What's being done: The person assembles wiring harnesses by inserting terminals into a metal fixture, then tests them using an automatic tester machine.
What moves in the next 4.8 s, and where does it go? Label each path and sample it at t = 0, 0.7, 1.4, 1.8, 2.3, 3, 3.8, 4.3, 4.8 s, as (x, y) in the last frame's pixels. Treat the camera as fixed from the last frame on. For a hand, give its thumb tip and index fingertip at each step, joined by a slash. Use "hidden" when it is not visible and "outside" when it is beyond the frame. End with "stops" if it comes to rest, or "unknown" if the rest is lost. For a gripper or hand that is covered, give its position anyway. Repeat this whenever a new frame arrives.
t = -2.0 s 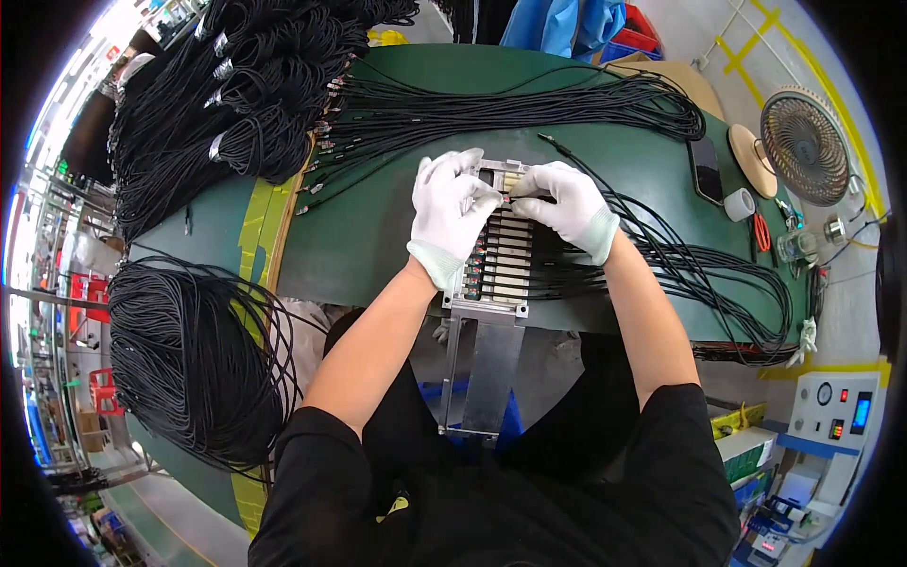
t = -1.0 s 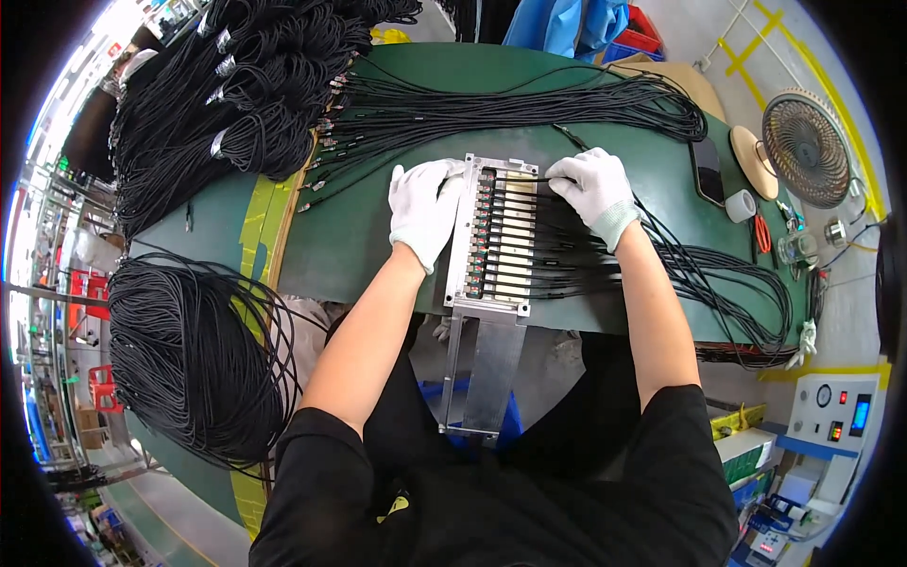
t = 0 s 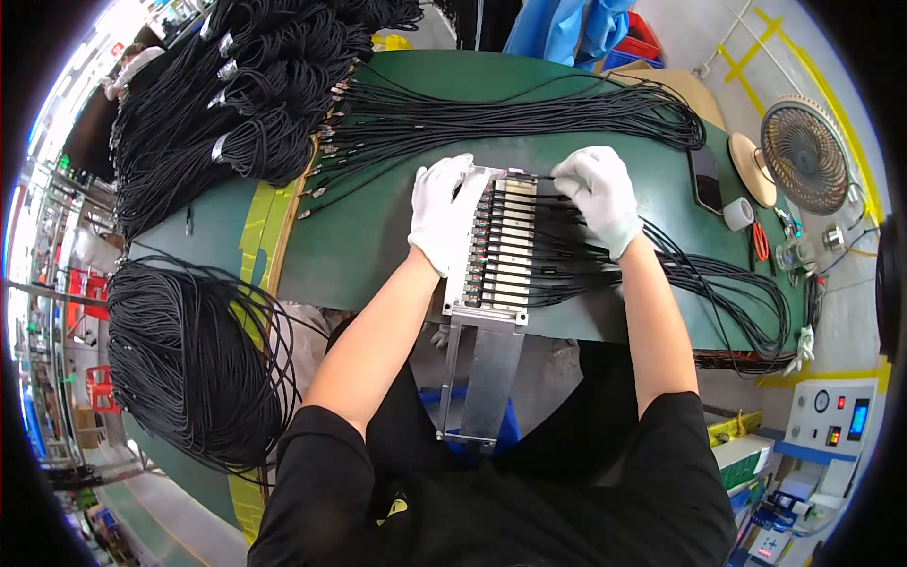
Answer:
left hand: (480, 182)/(475, 169) (461, 178)/(457, 173) (462, 182)/(463, 175) (459, 182)/(458, 175) (461, 179)/(463, 174) (467, 187)/(468, 180) (444, 237)/(438, 209) (440, 247)/(433, 222) (434, 251)/(432, 227)
right hand: (564, 180)/(564, 176) (549, 183)/(548, 180) (546, 189)/(533, 184) (543, 199)/(533, 180) (496, 405)/(447, 396) (525, 236)/(529, 208) (502, 234)/(507, 199) (498, 253)/(506, 226) (498, 271)/(513, 254)

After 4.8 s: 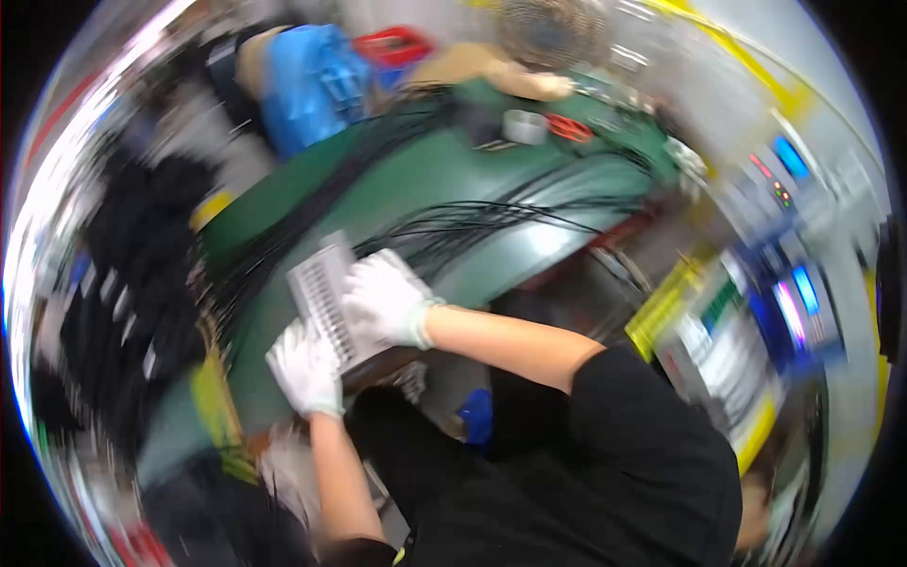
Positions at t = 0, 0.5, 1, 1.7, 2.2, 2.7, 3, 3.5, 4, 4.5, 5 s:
metal fixture with hinged lid: hidden hidden (805, 334) (805, 334) (805, 334) (805, 334) (750, 380) (757, 365) (607, 234) (269, 362) (266, 362)
bundle of black cables: (489, 217) (489, 217) (489, 217) (489, 217) (489, 217) (489, 217) (489, 217) (489, 217) (489, 217) (489, 217) (526, 204)
bundle of black cables: hidden (725, 420) (727, 400) (747, 388) (723, 422) (682, 469) (692, 463) (690, 455) (596, 455) (354, 492) (380, 473)
left hand: (320, 340)/(309, 324) (305, 334)/(294, 316) (347, 345)/(337, 315) (542, 380)/(556, 365) (629, 409)/(635, 401) (696, 447)/(695, 467) (690, 467)/(691, 468) (704, 453)/(705, 456) (613, 454)/(630, 442) (353, 462)/(369, 441) (377, 453)/(375, 430)
right hand: (357, 324)/(358, 306) (641, 334)/(648, 311) (729, 376)/(760, 382) (751, 363)/(746, 368) (722, 399)/(717, 403) (675, 502)/(671, 490) (759, 414)/(757, 420) (789, 380)/(778, 375) (676, 214)/(657, 215) (270, 303)/(298, 298) (546, 256)/(508, 185)

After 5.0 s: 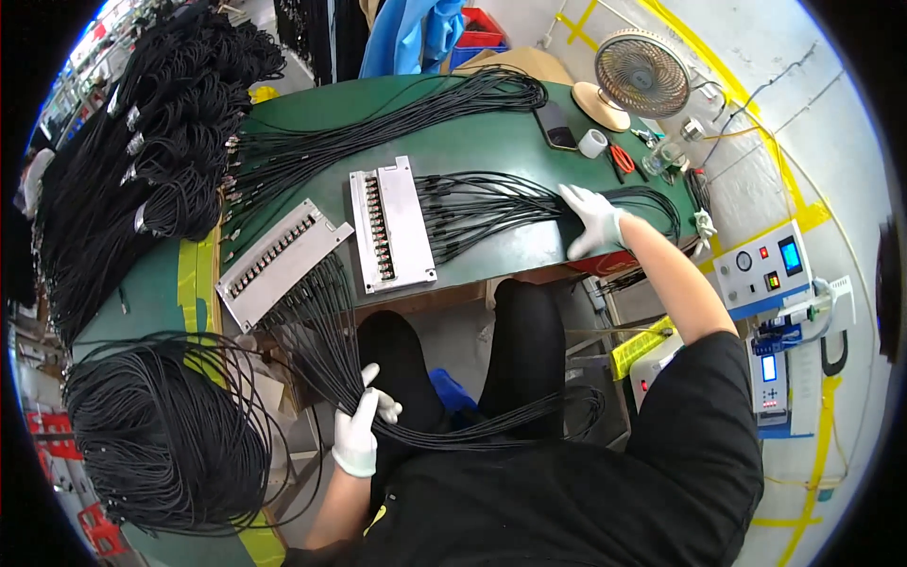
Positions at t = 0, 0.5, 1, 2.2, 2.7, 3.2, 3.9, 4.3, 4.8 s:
metal fixture with hinged lid: (391, 227) (391, 227) (391, 227) (530, 247) (586, 266) (726, 421) (717, 422) stops
bundle of black cables: (567, 206) (603, 201) (560, 222) (572, 368) (559, 392) (647, 438) (638, 464) (631, 464) (619, 461)
left hand: (369, 392)/(369, 369) (436, 391)/(408, 343) (536, 181)/(558, 175) (584, 372)/(595, 386) (582, 401)/(591, 413) (657, 451)/(654, 446) (649, 470)/(646, 469) (644, 471)/(639, 471) (632, 467)/(625, 468)
right hand: (573, 254)/(561, 183) (595, 226)/(596, 208) (597, 235)/(609, 219) (568, 249)/(566, 249) (614, 259)/(604, 281) (729, 450)/(718, 458) (712, 450)/(703, 457) (705, 447)/(692, 463) (702, 457)/(698, 465)

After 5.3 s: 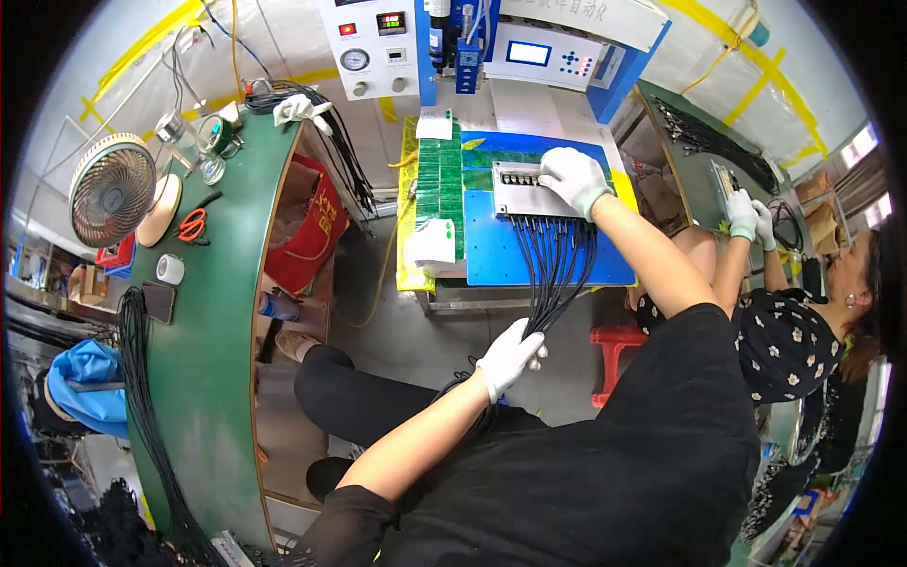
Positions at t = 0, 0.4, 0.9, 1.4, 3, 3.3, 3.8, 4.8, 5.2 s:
metal fixture with hinged lid: (546, 190) (546, 190) (565, 178) (565, 178) hidden hidden hidden hidden hidden
metal fixture with hinged lid: (231, 550) (231, 550) (231, 550) (231, 550) (231, 550) (250, 562) (208, 543) (222, 478) (221, 479)
bundle of black cables: (531, 335) (531, 335) (526, 335) (520, 291) hidden hidden hidden hidden hidden
bundle of black cables: hidden hidden hidden hidden (322, 537) (318, 545) (296, 473) (285, 496) (289, 501)
left hand: (542, 335)/(543, 335) (542, 335)/(542, 338) (539, 333)/(539, 336) (538, 286)/(541, 285) (310, 544)/(302, 514) (298, 537)/(298, 521) (277, 468)/(284, 445) (262, 483)/(267, 461) (270, 485)/(277, 466)
right hand: (541, 180)/(548, 174) (538, 177)/(545, 171) (635, 271)/(633, 227) (633, 266)/(639, 226) (213, 500)/(227, 489) (221, 512)/(230, 496) (157, 457)/(160, 451) (199, 420)/(193, 416) (199, 424)/(194, 419)

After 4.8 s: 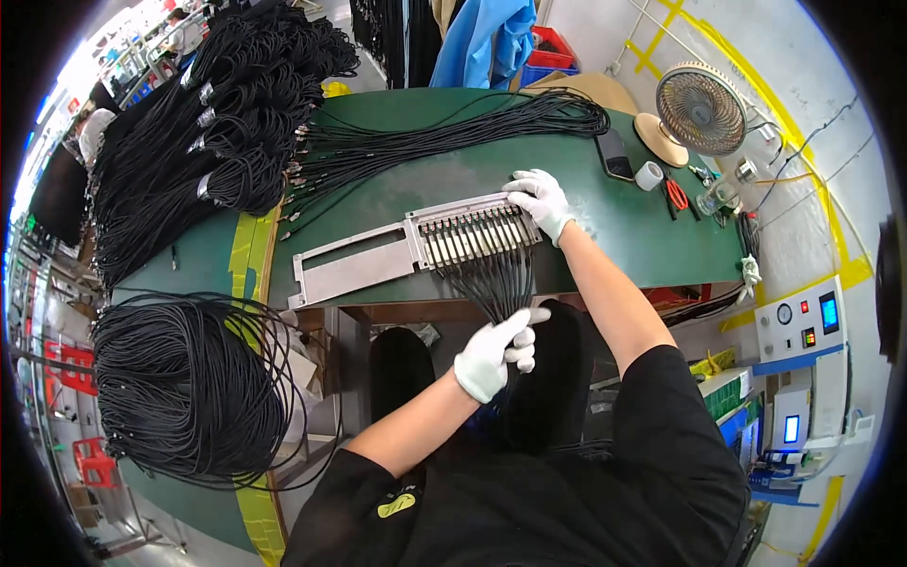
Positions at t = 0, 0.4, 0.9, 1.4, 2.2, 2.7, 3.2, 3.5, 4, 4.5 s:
metal fixture with hinged lid: (475, 232) (475, 232) (481, 230) (481, 230) (473, 237) (451, 206) stops
bundle of black cables: (510, 333) (510, 340) (471, 378) (471, 290) (458, 135) hidden hidden hidden hidden hidden
left hand: (524, 307)/(546, 312) (526, 318)/(545, 325) (476, 359)/(503, 363) (273, 212)/(303, 196) (362, 261)/(358, 250) (302, 365)/(287, 349) (200, 344)/(196, 356) (174, 358)/(183, 359) (168, 365)/(178, 364) (180, 360)/(182, 365)
right hand: (512, 198)/(509, 188) (509, 198)/(506, 189) (551, 181)/(541, 175) (568, 327)/(565, 307) (477, 274)/(470, 238) (477, 220)/(468, 192) (483, 210)/(477, 195) stops

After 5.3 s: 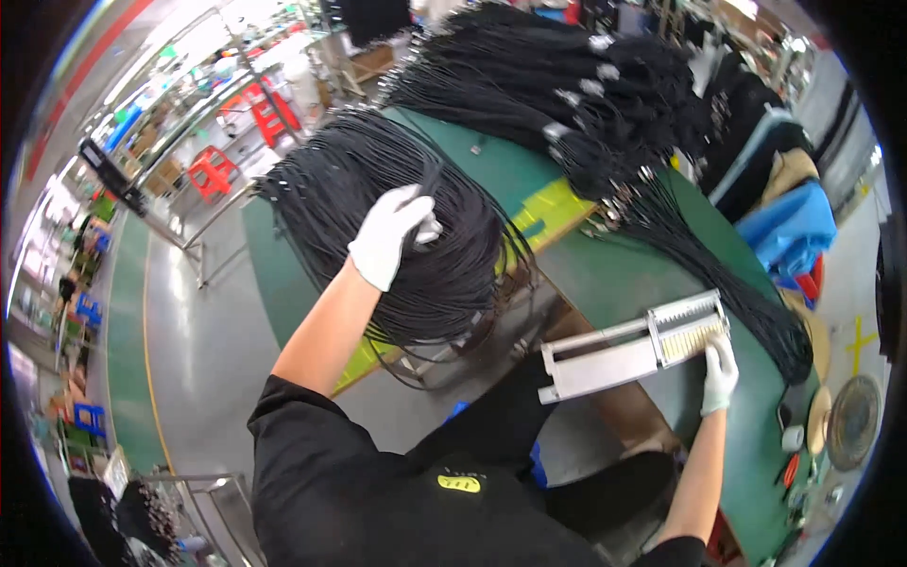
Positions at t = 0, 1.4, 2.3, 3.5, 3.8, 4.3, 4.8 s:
metal fixture with hinged lid: (689, 327) (689, 329) (689, 329) (683, 344) (676, 347) stops
bundle of black cables: (422, 206) (519, 181) (721, 395) (721, 406) (724, 409) (727, 425) (733, 421)
left hand: (426, 200)/(429, 204) (369, 164)/(382, 160) (680, 356)/(686, 352) (622, 376)/(632, 324) (617, 397)/(623, 338) (606, 399)/(610, 337) (598, 397)/(610, 337)
right hand: (711, 349)/(712, 340) (723, 331)/(696, 347) (805, 432)/(821, 422) (715, 393)/(723, 373) (712, 399)/(718, 382) (679, 390)/(706, 366) (692, 371)/(720, 347)

